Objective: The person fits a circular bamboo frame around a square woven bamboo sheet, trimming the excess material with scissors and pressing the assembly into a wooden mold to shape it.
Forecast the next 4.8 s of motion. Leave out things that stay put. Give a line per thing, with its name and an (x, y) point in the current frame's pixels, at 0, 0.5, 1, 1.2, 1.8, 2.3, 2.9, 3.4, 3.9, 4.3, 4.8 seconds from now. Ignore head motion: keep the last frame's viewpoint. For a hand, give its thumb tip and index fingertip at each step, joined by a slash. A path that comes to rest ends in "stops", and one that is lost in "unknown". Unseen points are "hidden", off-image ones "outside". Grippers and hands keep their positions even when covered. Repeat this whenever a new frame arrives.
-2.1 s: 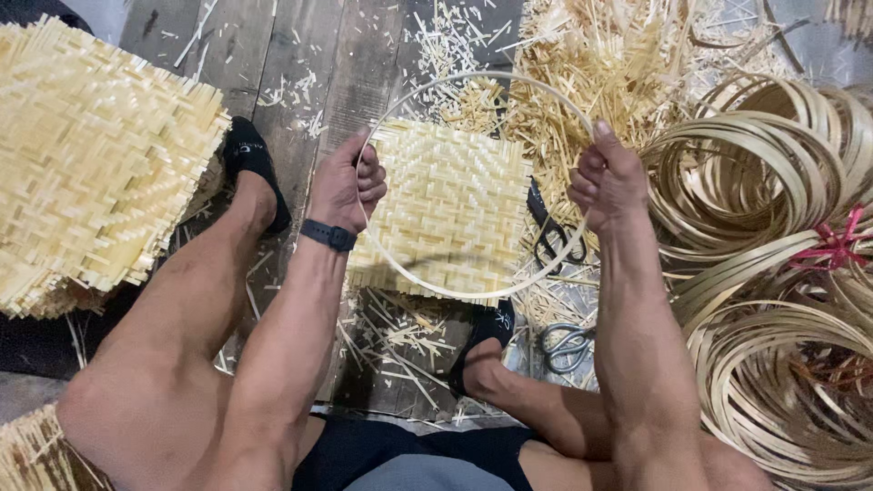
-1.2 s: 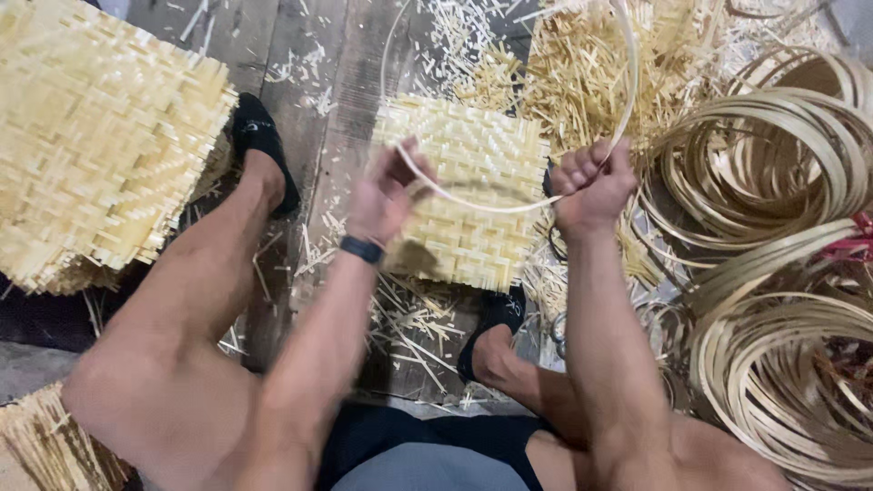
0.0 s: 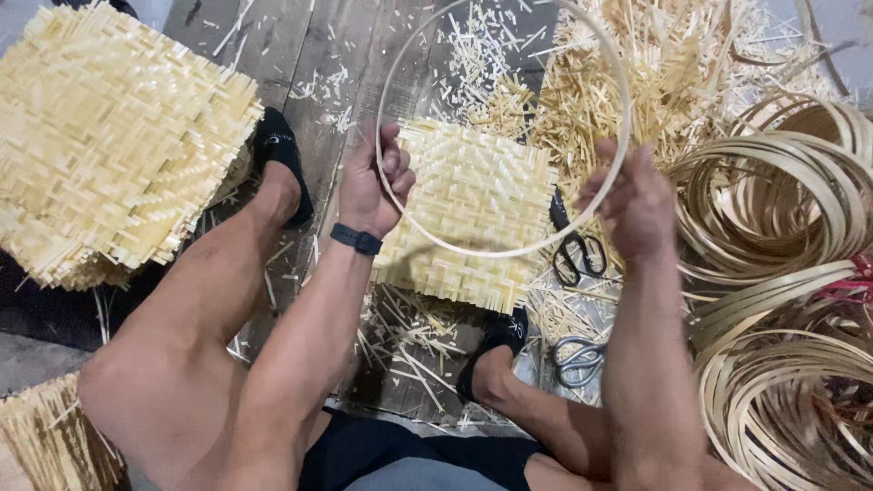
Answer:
thin bamboo hoop: (503, 123) (486, 181) (477, 207) (455, 182) (444, 212) (443, 211) (442, 219) (442, 217) (455, 204) (447, 206) (447, 216)
woven bamboo sheet: (467, 214) (467, 214) (467, 214) (467, 214) (467, 214) (467, 214) (467, 214) (467, 214) (461, 186) (454, 185) (454, 203)
left hand: (362, 117)/(395, 130) (373, 121)/(384, 148) (381, 137)/(380, 154) (353, 134)/(364, 151) (374, 202)/(373, 181) (370, 208)/(366, 196) (372, 215)/(367, 208) (371, 213)/(368, 205) (465, 144)/(467, 135) (466, 139)/(464, 143) (465, 142)/(445, 159)
right hand: (649, 148)/(598, 152) (624, 173)/(581, 180) (611, 180)/(597, 215) (554, 209)/(546, 204) (514, 225)/(522, 224) (514, 229)/(521, 227) (514, 230)/(518, 230) (512, 232)/(515, 232) (401, 281)/(410, 236) (471, 166)/(478, 144) (509, 151)/(506, 164)

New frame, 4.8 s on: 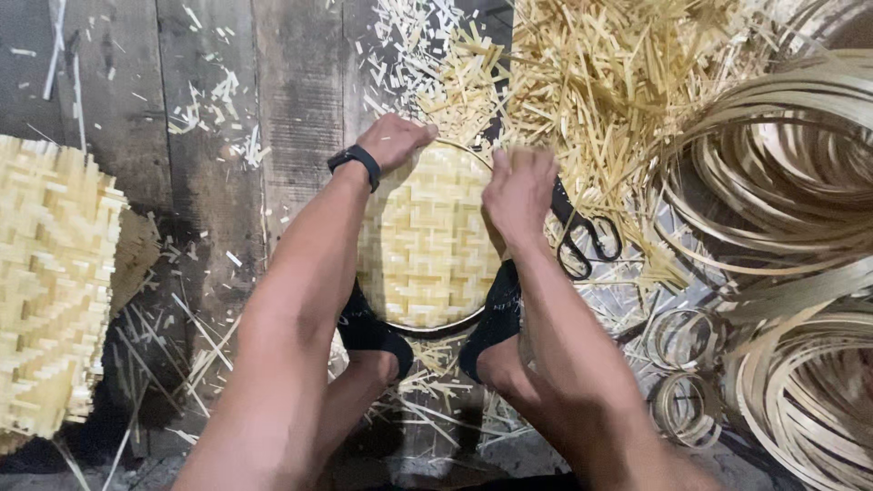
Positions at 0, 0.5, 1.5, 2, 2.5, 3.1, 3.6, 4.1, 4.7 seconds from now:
thin bamboo hoop: (431, 235) (428, 233) (419, 243) (429, 252) (422, 263) (417, 254) (416, 258) (420, 262) (418, 268)
woven bamboo sheet: (434, 232) (427, 232) (419, 240) (429, 239) (422, 263) (417, 254) (416, 258) (420, 262) (418, 268)
round wooden mold: hidden hidden hidden (429, 212) (424, 263) (417, 254) (416, 258) (420, 262) (418, 268)
large black scissors: (574, 221) (574, 221) (574, 221) (574, 221) (574, 221) (552, 275) (513, 283) (527, 255) (522, 241)
left hand: (438, 128)/(415, 153) (386, 135)/(373, 160) (301, 211)/(306, 223) (240, 225)/(296, 197) (408, 236)/(357, 207) (384, 237)/(300, 208) (459, 236)/(389, 197) (476, 249)/(404, 204) (473, 281)/(431, 210)
right hand: (501, 140)/(500, 151) (503, 162)/(498, 190) (526, 269)/(534, 257) (612, 220)/(558, 212) (549, 253)/(562, 242) (541, 309)/(564, 312) (507, 315)/(531, 316) (538, 278)/(558, 275) (526, 265)/(551, 257)

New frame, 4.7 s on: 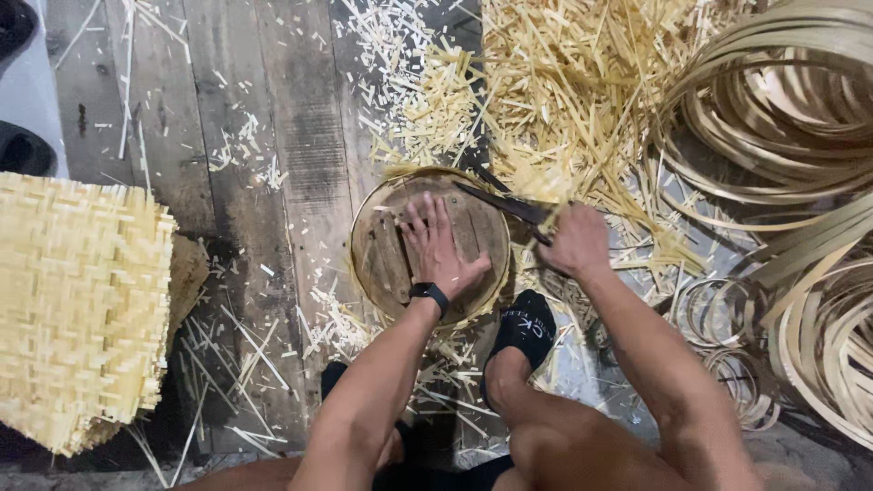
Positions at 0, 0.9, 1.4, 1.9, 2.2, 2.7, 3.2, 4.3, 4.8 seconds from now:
thin bamboo hoop: (430, 247) (421, 254) (417, 257) (425, 253) (421, 259) (420, 263) (416, 265) (422, 263) (420, 257)
woven bamboo sheet: (430, 247) (421, 254) (417, 257) (425, 253) (421, 259) (420, 263) (416, 265) (422, 263) (420, 257)
round wooden mold: (430, 247) (421, 254) (417, 257) (425, 253) (421, 259) (420, 263) (416, 265) (422, 263) (420, 257)
large black scissors: (525, 211) (511, 210) (511, 221) (511, 213) (520, 215) (512, 216) (519, 217) (490, 209) (486, 200)
left hand: (486, 255)/(433, 194) (457, 300)/(461, 226) (483, 251)/(424, 229) (474, 282)/(441, 236) (460, 316)/(445, 256) (436, 331)/(446, 271) (470, 281)/(424, 229) (441, 317)/(460, 258) (472, 280)/(425, 233)
right hand: (541, 238)/(564, 227) (519, 234)/(547, 216) (510, 233)/(547, 220) (531, 231)/(556, 218) (546, 239)/(562, 226) (536, 242)/(554, 223) (537, 241)/(564, 223) (521, 224)/(536, 208) (509, 224)/(538, 216)

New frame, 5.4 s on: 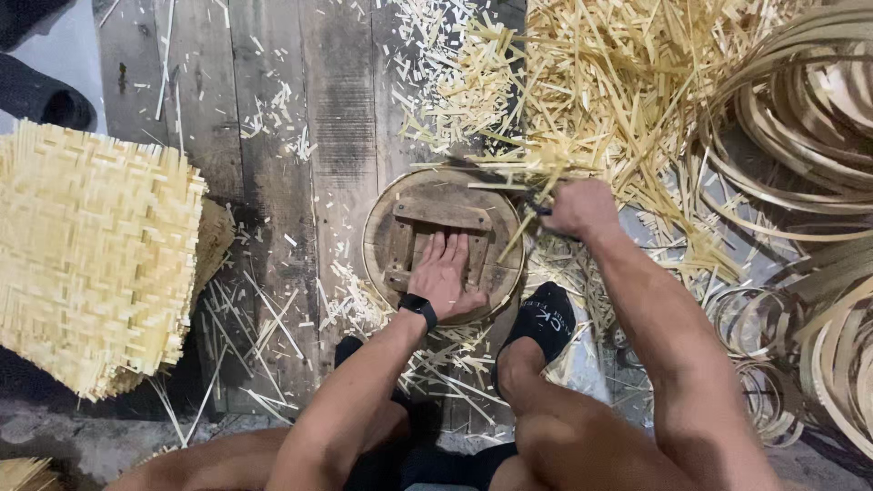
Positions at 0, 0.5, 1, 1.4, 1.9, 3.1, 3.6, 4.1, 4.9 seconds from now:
thin bamboo hoop: (443, 245) (449, 247) (448, 250) (449, 244) (441, 243) (438, 215) (367, 204) (361, 159) hidden
woven bamboo sheet: hidden hidden hidden hidden hidden (435, 215) (367, 204) (361, 159) hidden
round wooden mold: (443, 245) (455, 241) (467, 232) (454, 240) (431, 243) (403, 229) (350, 315) (412, 315) (312, 321)
large black scissors: (529, 192) (605, 191) stops
left hand: (483, 295)/(459, 230) (454, 151)/(448, 161) (478, 175)/(461, 178) (393, 195)/(389, 197) (366, 232)/(363, 235) (395, 267)/(392, 269) (301, 236)/(316, 226) (355, 221)/(361, 213) (205, 267)/(151, 254)
right hand: (548, 215)/(566, 204) (592, 243)/(607, 230) (518, 244)/(527, 251) (539, 192)/(537, 190) (512, 269)/(517, 261) (421, 277)/(432, 225) (505, 249)/(488, 229) (576, 257)/(554, 241) (535, 238)/(516, 225)

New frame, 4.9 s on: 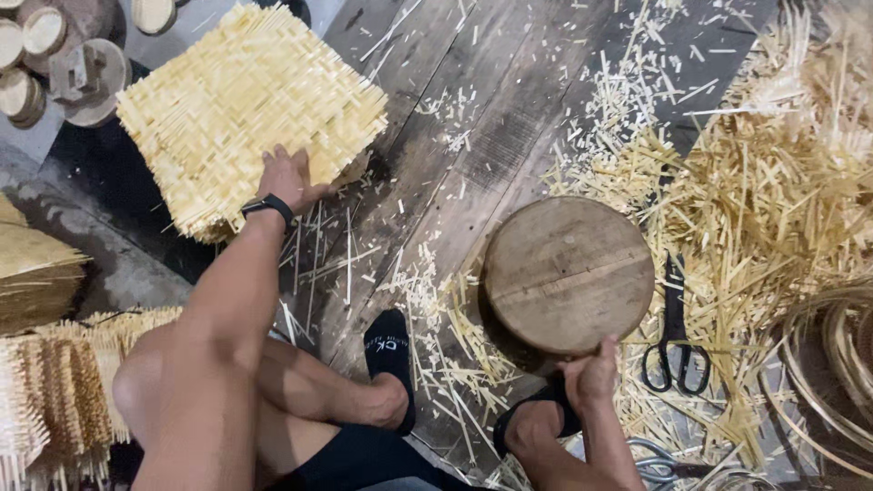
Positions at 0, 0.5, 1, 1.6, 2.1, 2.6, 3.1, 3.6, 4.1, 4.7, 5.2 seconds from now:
round wooden mold: (567, 276) (537, 271) (537, 271) hidden hidden hidden hidden hidden hidden hidden hidden
woven bamboo sheet: (252, 116) (296, 94) (522, 135) (551, 255) (558, 247) (566, 241) (571, 244) (575, 263) stops
left hand: (330, 188)/(298, 151) (266, 94)/(260, 102) (475, 246)/(494, 231) (471, 235)/(463, 230) (478, 235)/(473, 231) (492, 247)/(492, 244) (523, 277)/(544, 232) (531, 299)/(544, 233) (527, 293)/(537, 231) (530, 293)/(544, 234) (526, 283)/(537, 227)
right hand: (616, 332)/(595, 313) (547, 329)/(525, 349) (637, 323)/(592, 318) (597, 322)/(597, 322) (528, 299)/(548, 263) (528, 298)/(548, 271) (554, 295)/(571, 262) outside outside unknown

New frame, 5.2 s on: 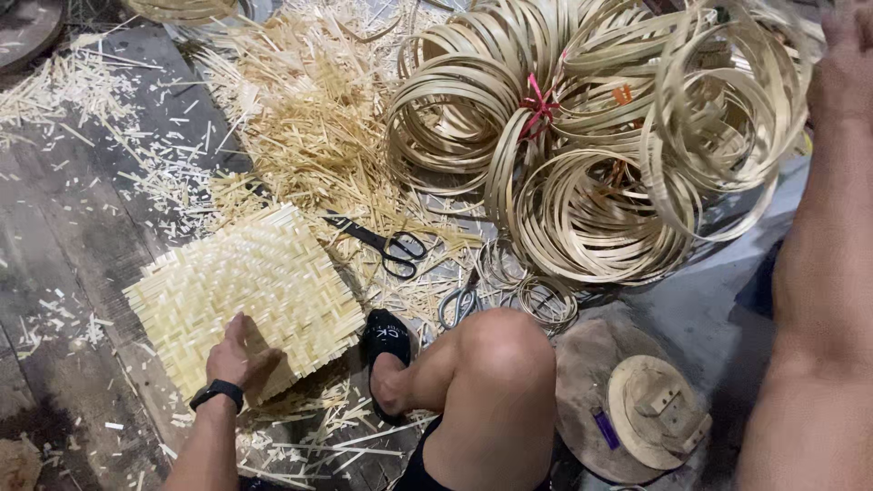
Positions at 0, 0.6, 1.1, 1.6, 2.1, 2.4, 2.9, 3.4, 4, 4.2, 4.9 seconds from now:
thin bamboo hoop: (777, 75) (321, 283) (354, 381) (311, 373) (261, 373) (228, 300) (266, 320) (305, 341) (294, 310) (293, 308) (214, 236)
left hand: (276, 353)/(235, 316) (263, 292)/(271, 279) (204, 273)/(273, 328) (206, 292)/(230, 323) (114, 318)/(113, 368) (52, 335)/(96, 360) (110, 336)/(121, 372) (212, 296)/(240, 318) (177, 309)/(193, 343) (149, 305)/(168, 340) (57, 334)/(111, 325)
right hand: (836, 33)/(839, 24) (293, 272)/(306, 232) (273, 333)/(292, 300) (268, 270)/(297, 269) (274, 228)/(315, 263) (309, 189)/(297, 229) (300, 192)/(332, 215) (252, 279)/(295, 255) (289, 205)/(338, 229) (304, 192)/(347, 218) (350, 202)/(343, 241)

